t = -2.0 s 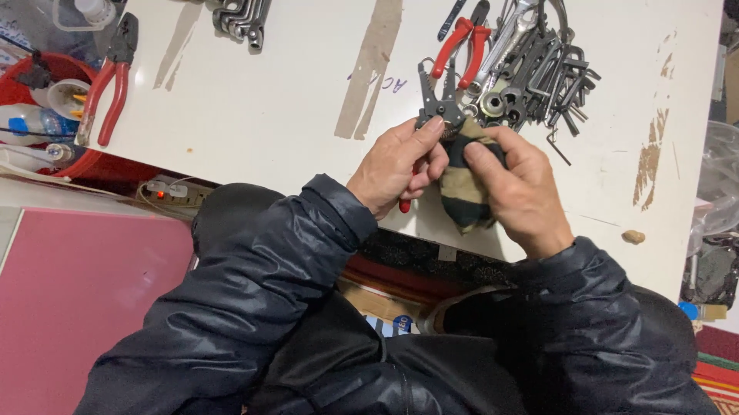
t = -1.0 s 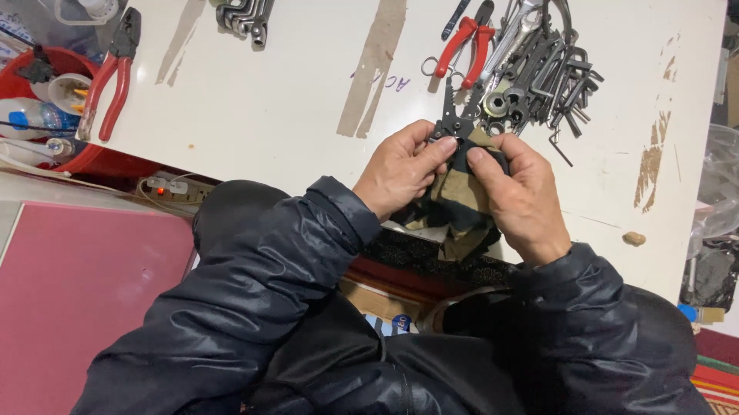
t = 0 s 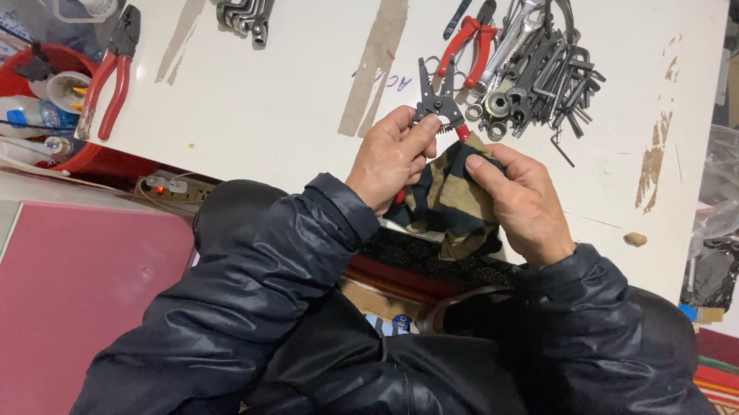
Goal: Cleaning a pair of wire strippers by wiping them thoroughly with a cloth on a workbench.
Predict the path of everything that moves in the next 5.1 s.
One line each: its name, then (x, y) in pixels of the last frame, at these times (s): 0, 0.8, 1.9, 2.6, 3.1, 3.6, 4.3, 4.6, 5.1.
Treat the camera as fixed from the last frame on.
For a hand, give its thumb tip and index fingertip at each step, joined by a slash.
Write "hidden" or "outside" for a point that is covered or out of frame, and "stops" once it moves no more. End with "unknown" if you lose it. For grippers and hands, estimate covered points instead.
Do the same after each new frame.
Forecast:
red-handled wire strippers: (440, 112) (456, 129) (428, 94) (453, 117) (440, 106) (450, 121) (452, 131) (434, 110) (431, 101)
left hand: (434, 118)/(437, 132) (451, 136)/(453, 147) (419, 97)/(428, 106) (439, 121)/(447, 130) (430, 106)/(433, 125) (441, 124)/(442, 140) (452, 138)/(447, 151) (429, 113)/(427, 128) (423, 107)/(429, 115)
right hand: (466, 158)/(455, 161) (465, 152)/(461, 160) (477, 147)/(463, 149) (482, 142)/(464, 139) (478, 164)/(465, 167) (473, 148)/(461, 148) (469, 154)/(469, 149) (465, 161)/(466, 154) (482, 153)/(468, 150)

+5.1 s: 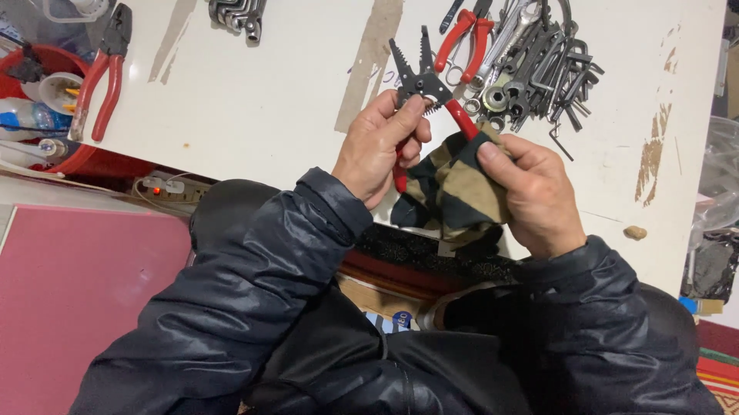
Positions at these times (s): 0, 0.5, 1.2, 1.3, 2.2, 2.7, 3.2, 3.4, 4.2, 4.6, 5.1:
red-handled wire strippers: (426, 92) (429, 95) (425, 102) (419, 105) (434, 117) (446, 120) (440, 119) (434, 124) (444, 119) (416, 87) (412, 98)
black and tan striped cloth: (460, 193) (466, 159) (464, 182) (458, 178) (472, 130) (473, 196) (504, 159) (464, 161) (471, 184) (465, 180) (453, 197)
left hand: (418, 98)/(425, 107) (424, 105)/(431, 119) (432, 110)/(441, 126) (428, 110)/(438, 126) (444, 127)/(442, 141) (450, 132)/(445, 147) (446, 130)/(439, 144) (443, 135)/(438, 149) (446, 130)/(439, 146) (414, 95)/(414, 113) (434, 123)/(459, 109)
right hand: (479, 144)/(465, 141) (483, 141)/(485, 134) (494, 131)/(497, 140) (482, 140)/(481, 146) (463, 149)/(471, 113) (484, 139)/(459, 150) (583, 108)/(560, 125) (491, 144)/(484, 128) (479, 149)/(491, 142) (466, 162)/(482, 155) (448, 175)/(462, 169)

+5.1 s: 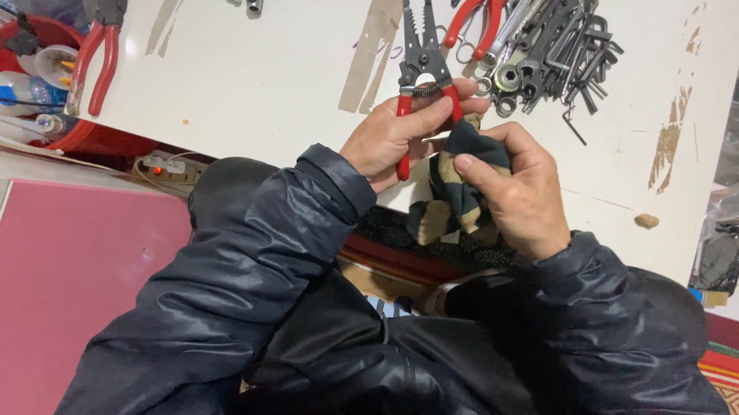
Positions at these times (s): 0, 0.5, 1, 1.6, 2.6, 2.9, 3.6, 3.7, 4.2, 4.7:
red-handled wire strippers: (424, 76) (410, 77) (416, 77) (404, 83) (418, 174) (434, 148) (429, 140) (427, 150) (426, 131) (433, 151)
black and tan striped cloth: (462, 182) (464, 182) (462, 181) (515, 159) (426, 124) (473, 110) (445, 126) (425, 134) (497, 111) (455, 114)
left hand: (446, 103)/(473, 89) (378, 39)/(435, 106) (401, 47)/(437, 106) (397, 59)/(442, 78) (411, 107)/(435, 132) (412, 113)/(440, 149) (407, 105)/(431, 131) (417, 108)/(434, 134) (403, 110)/(434, 137) (427, 118)/(447, 146)
right hand: (458, 159)/(473, 153) (475, 143)/(484, 143) (466, 149)/(473, 146) (547, 107)/(562, 83) (425, 156)/(421, 132) (484, 89)/(491, 82) (444, 134)/(453, 97) (419, 157)/(420, 134) (524, 62)/(531, 58) (458, 115)/(456, 99)

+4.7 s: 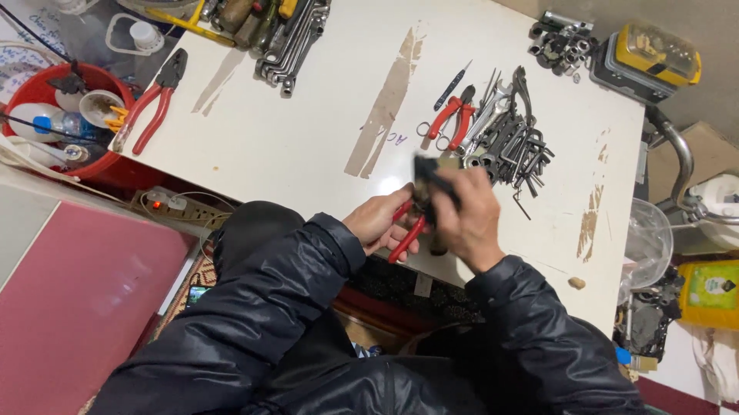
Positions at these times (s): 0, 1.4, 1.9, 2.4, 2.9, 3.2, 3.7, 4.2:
black and tan striped cloth: (435, 187) (461, 188) (444, 196) (452, 201) (456, 200) (427, 200) (458, 202) (448, 193)
left hand: (414, 187)/(427, 209) (410, 183)/(431, 225) (440, 220)/(428, 221) (414, 233)/(411, 210) (422, 241)/(432, 237) (418, 237)/(423, 238) (423, 227)/(433, 215) (428, 223)/(434, 218)
right hand: (437, 188)/(436, 176) (466, 165)/(471, 158) (445, 190)/(450, 171) (467, 177)/(486, 161) (466, 172)/(477, 159) (418, 211)/(421, 203) (463, 179)/(469, 164) (447, 189)/(453, 172)

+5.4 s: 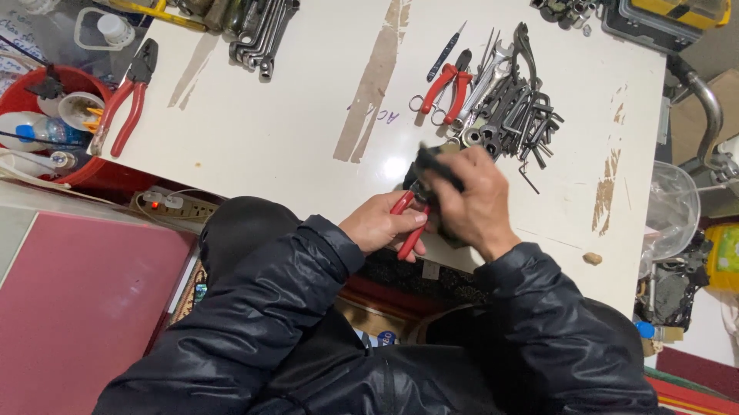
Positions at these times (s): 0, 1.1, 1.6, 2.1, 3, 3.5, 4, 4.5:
black and tan striped cloth: (436, 171) (455, 178) (453, 175) (447, 170) (425, 173) (427, 174) (428, 181) (428, 186)
right hand: (431, 174)/(434, 165) (463, 151)/(466, 142) (453, 161)/(455, 153) (451, 158)/(455, 155) (418, 185)/(418, 177) (425, 178)/(418, 168) (425, 178)/(421, 171) (428, 186)/(421, 182)

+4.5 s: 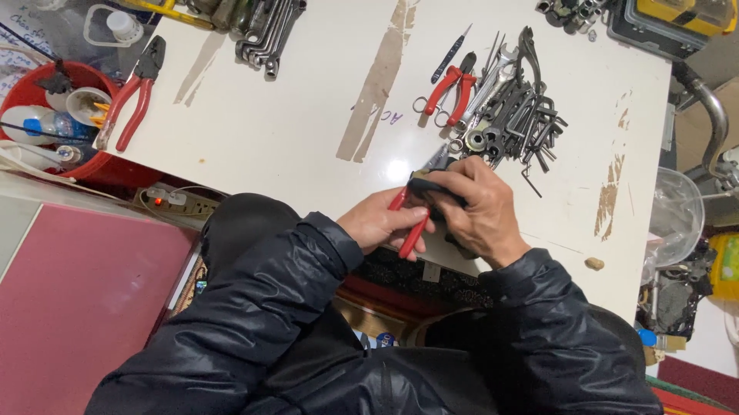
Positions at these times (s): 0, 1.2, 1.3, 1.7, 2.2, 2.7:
red-handled wire strippers: (419, 197) (425, 204) (429, 204) (430, 202) (435, 202) (437, 203)
black and tan striped cloth: (432, 188) (439, 170) (446, 170) (443, 170) (469, 193) (461, 195)
left hand: (428, 210)/(433, 205) (431, 227)/(435, 220) (433, 227)/(437, 222) (434, 226)/(442, 223) stops
right hand: (432, 188)/(425, 183) (434, 167)/(436, 161) (456, 153)/(456, 151) (446, 165)/(447, 151) (483, 139)/(482, 135) (462, 154)/(464, 134)

